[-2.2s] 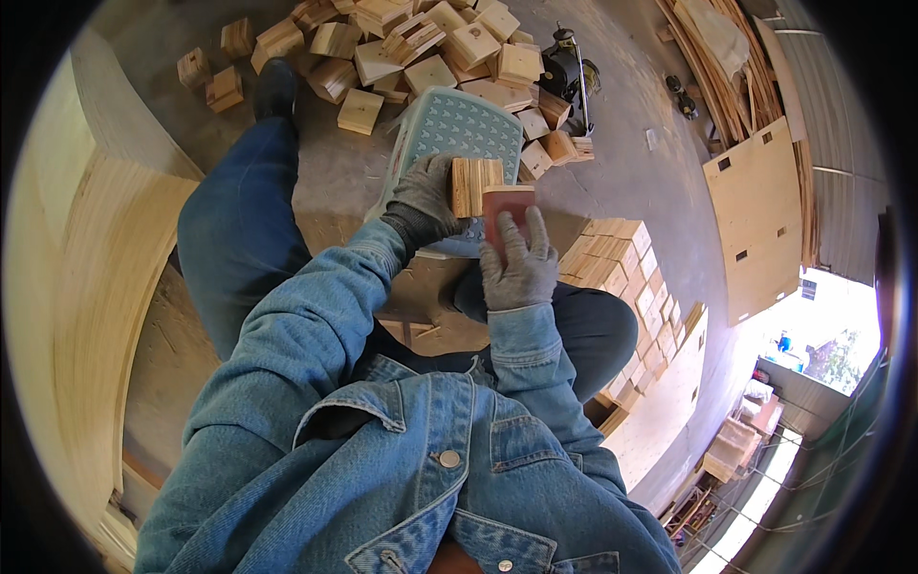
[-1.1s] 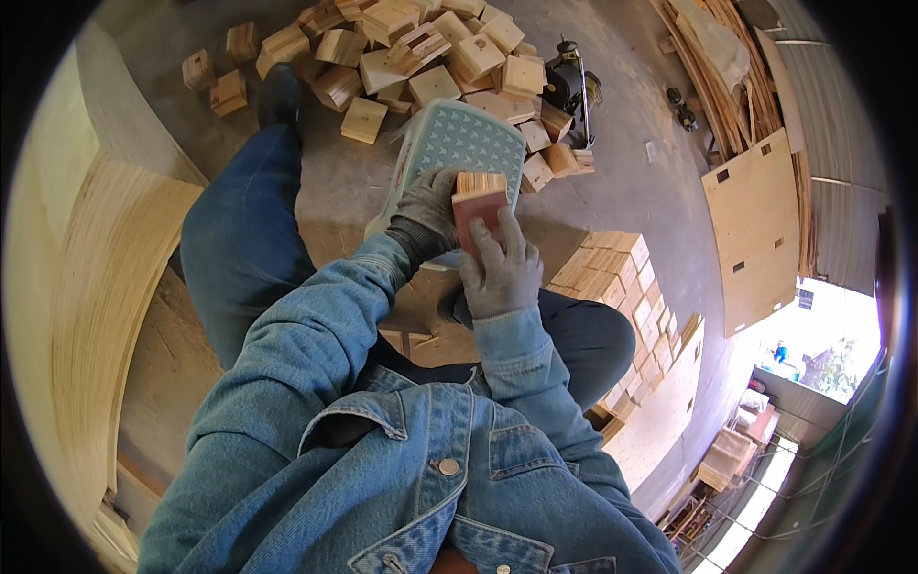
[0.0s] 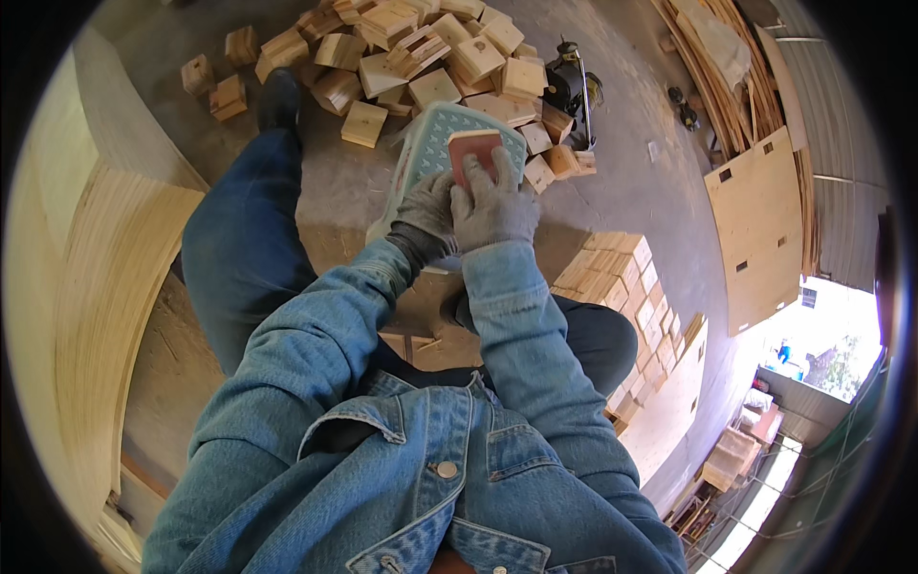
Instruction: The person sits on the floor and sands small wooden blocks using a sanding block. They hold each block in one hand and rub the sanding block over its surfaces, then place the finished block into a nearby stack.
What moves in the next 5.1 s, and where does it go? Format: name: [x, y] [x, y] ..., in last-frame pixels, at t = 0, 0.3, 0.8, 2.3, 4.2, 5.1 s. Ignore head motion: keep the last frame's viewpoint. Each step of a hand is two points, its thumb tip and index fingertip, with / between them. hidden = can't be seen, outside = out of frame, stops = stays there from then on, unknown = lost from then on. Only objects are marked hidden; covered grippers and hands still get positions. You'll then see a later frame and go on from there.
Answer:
red sanding block: [476, 159] [478, 182] [473, 189] [482, 240] [499, 240] [499, 238]
right hand: [461, 198]/[473, 164] [458, 222]/[472, 187] [457, 231]/[469, 195] [465, 279]/[477, 243] [482, 279]/[494, 245] [482, 280]/[494, 246]

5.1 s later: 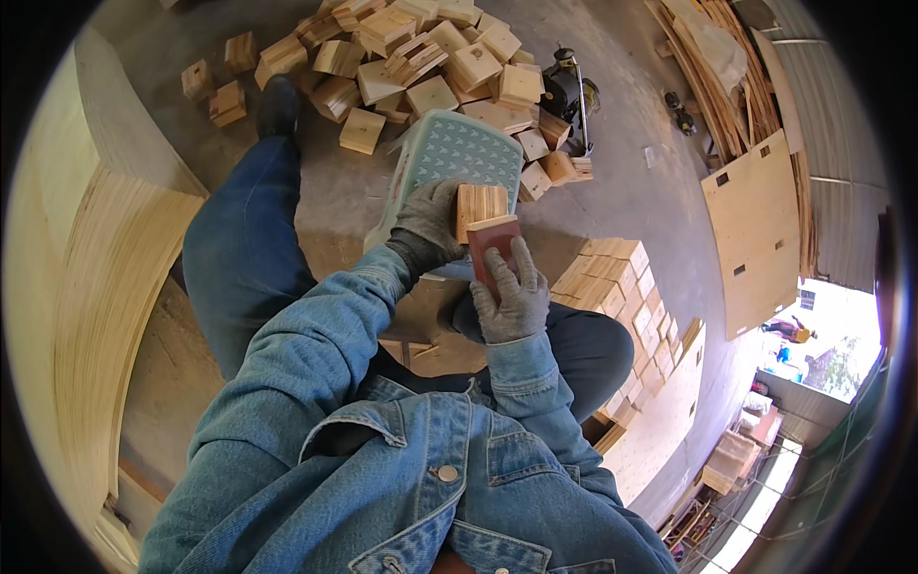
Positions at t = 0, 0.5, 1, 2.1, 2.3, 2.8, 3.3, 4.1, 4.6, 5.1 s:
red sanding block: [495, 245] [509, 165] [504, 243] [517, 236] [516, 235] [511, 232] stops
left hand: [477, 242]/[463, 183] [470, 239]/[460, 181] [474, 237]/[464, 185] [466, 239]/[461, 174] [474, 243]/[482, 192] [471, 234]/[475, 198] [471, 230]/[475, 220] [456, 166]/[445, 150] [472, 167]/[457, 168] [426, 124]/[423, 137]
right hand: [478, 288]/[490, 254] [495, 194]/[507, 160] [486, 282]/[499, 248] [500, 268]/[521, 237] stops

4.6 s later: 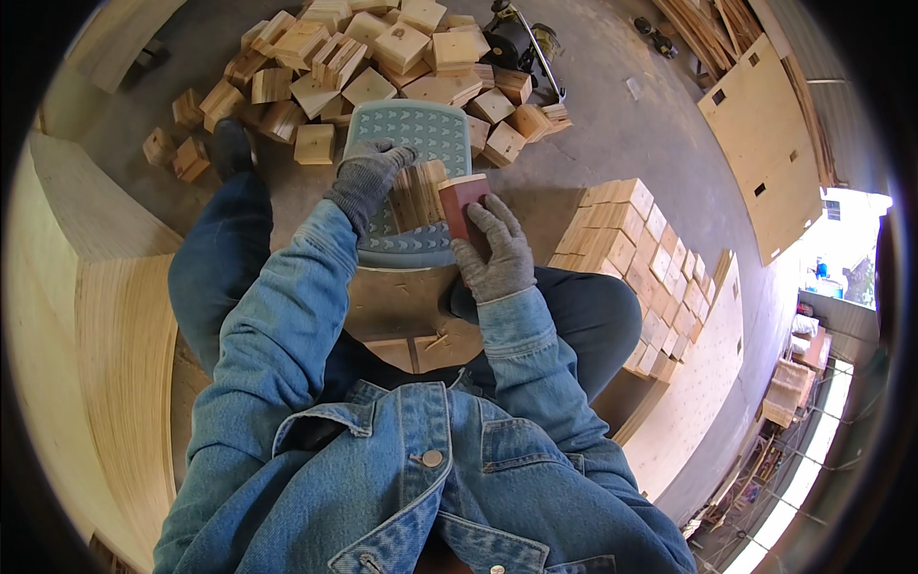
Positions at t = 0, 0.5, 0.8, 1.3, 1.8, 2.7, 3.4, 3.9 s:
left hand: [413, 149]/[404, 154] [351, 122]/[356, 135] [314, 134]/[307, 127] [382, 127]/[379, 123] [431, 151]/[411, 155] [423, 151]/[410, 156] [409, 153]/[404, 161] [362, 135]/[357, 149]

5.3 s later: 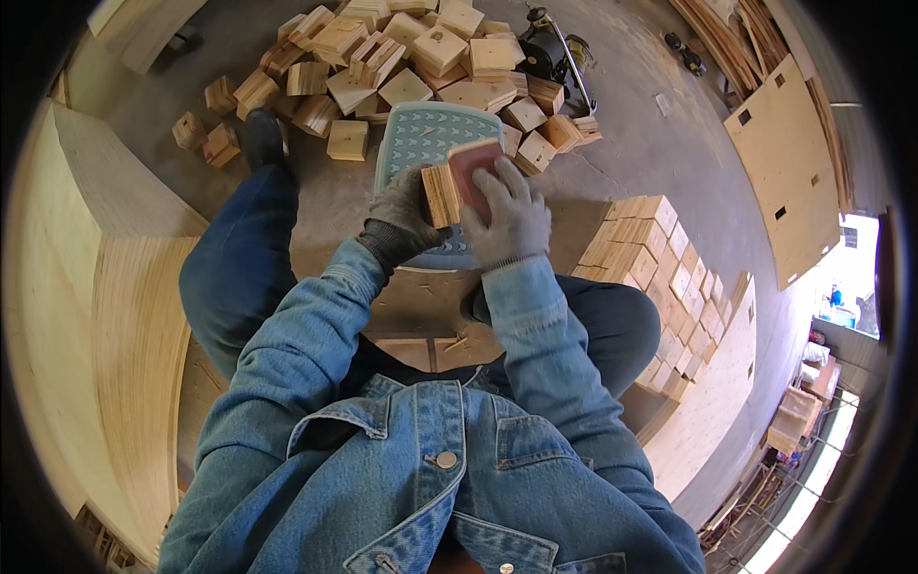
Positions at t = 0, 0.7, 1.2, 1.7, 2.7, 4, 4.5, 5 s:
red sanding block: [479, 174] [482, 185] [495, 219] [475, 143] [465, 223] [501, 150] [506, 214] [504, 215]
left hand: [452, 226]/[441, 174] [451, 223]/[437, 170] [458, 222]/[437, 168] [457, 215]/[439, 169] [465, 219]/[442, 173] [464, 224]/[444, 169] [442, 209]/[440, 157] [444, 234]/[419, 161]
right hand: [471, 211]/[480, 175] [476, 227]/[484, 187] [486, 262]/[495, 223] [463, 179]/[476, 143] [461, 271]/[466, 231] [489, 183]/[507, 147] [496, 237]/[514, 209] [494, 239]/[517, 210]

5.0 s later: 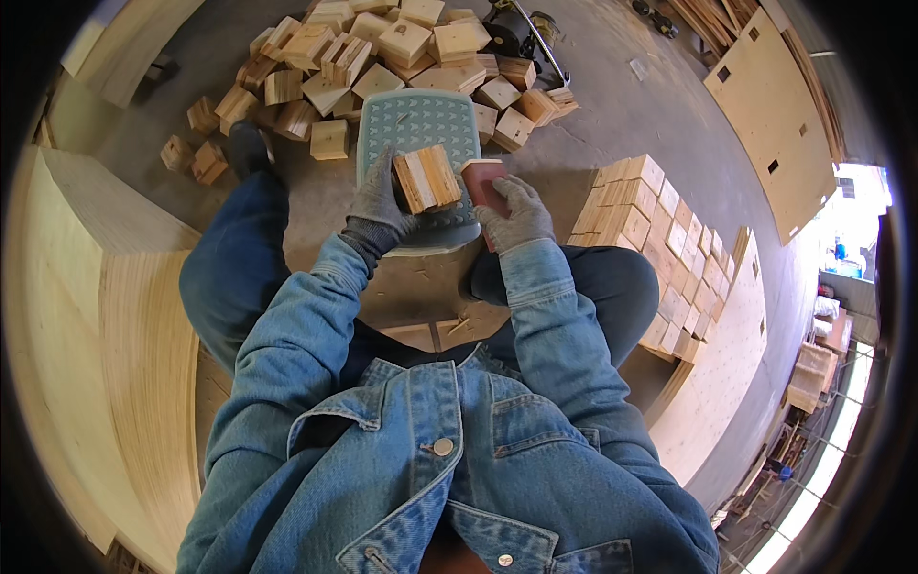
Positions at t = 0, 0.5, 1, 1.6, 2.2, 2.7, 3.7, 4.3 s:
layered wooden block: [426, 179] [435, 172] [440, 172] [439, 163] [438, 163] [438, 158] [436, 171] [433, 171]
red sanding block: [485, 189] [469, 193] [493, 180] [497, 161] [484, 124] [449, 188] [458, 129] [473, 191]
left hand: [429, 216]/[397, 149] [446, 207]/[422, 153] [441, 202]/[415, 149] [441, 201]/[407, 144] [443, 190]/[414, 146] [449, 198]/[421, 148] [442, 201]/[421, 148] [439, 206]/[418, 151]
right hand: [477, 213]/[497, 183] [459, 235]/[461, 196] [478, 219]/[492, 180] [484, 181]/[503, 149] [470, 153]/[485, 121] [450, 233]/[448, 196] [451, 160]/[458, 128] [466, 235]/[470, 200]

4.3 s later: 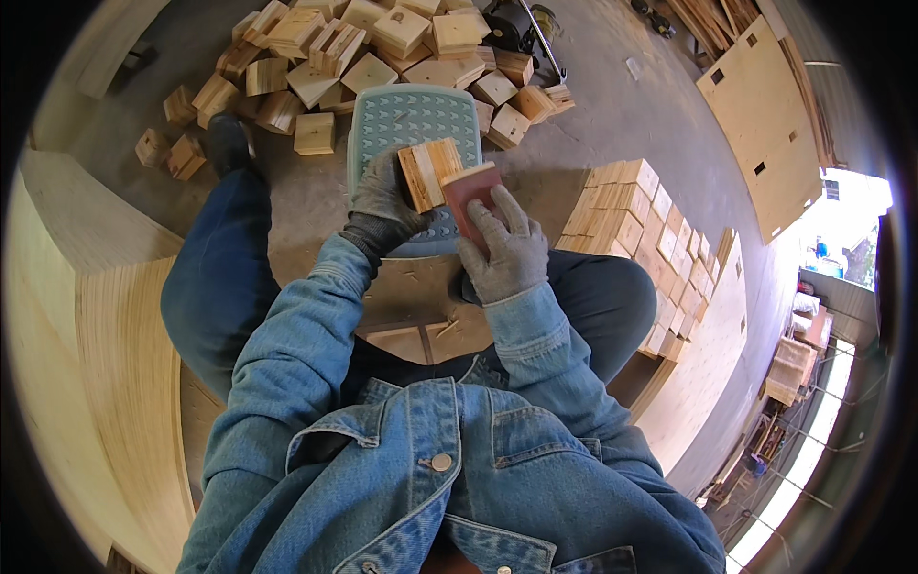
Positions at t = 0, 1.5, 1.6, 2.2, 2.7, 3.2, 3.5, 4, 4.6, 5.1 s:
layered wooden block: [427, 172] [431, 174] [434, 169] [421, 181] [427, 185] [430, 178] [429, 180] [430, 176] [445, 175] [447, 172]
red sanding block: [475, 199] [467, 172] [467, 197] [435, 145] [442, 157] [460, 163] [448, 156] [456, 159] [466, 123] [492, 204]
left hand: [432, 209]/[411, 150] [439, 196]/[417, 148] [439, 196]/[417, 149] [436, 198]/[416, 149] [443, 205]/[422, 147] [445, 207]/[424, 144] [444, 208]/[423, 144] [444, 206]/[425, 143] [442, 213]/[422, 143] [447, 202]/[431, 147]
right hand: [466, 246]/[472, 209] [455, 211]/[463, 170] [461, 244]/[464, 202] [434, 191]/[438, 151] [445, 205]/[446, 162] [459, 210]/[460, 169] [453, 200]/[451, 162] [458, 203]/[458, 162] [462, 158]/[468, 121] [482, 244]/[496, 203]

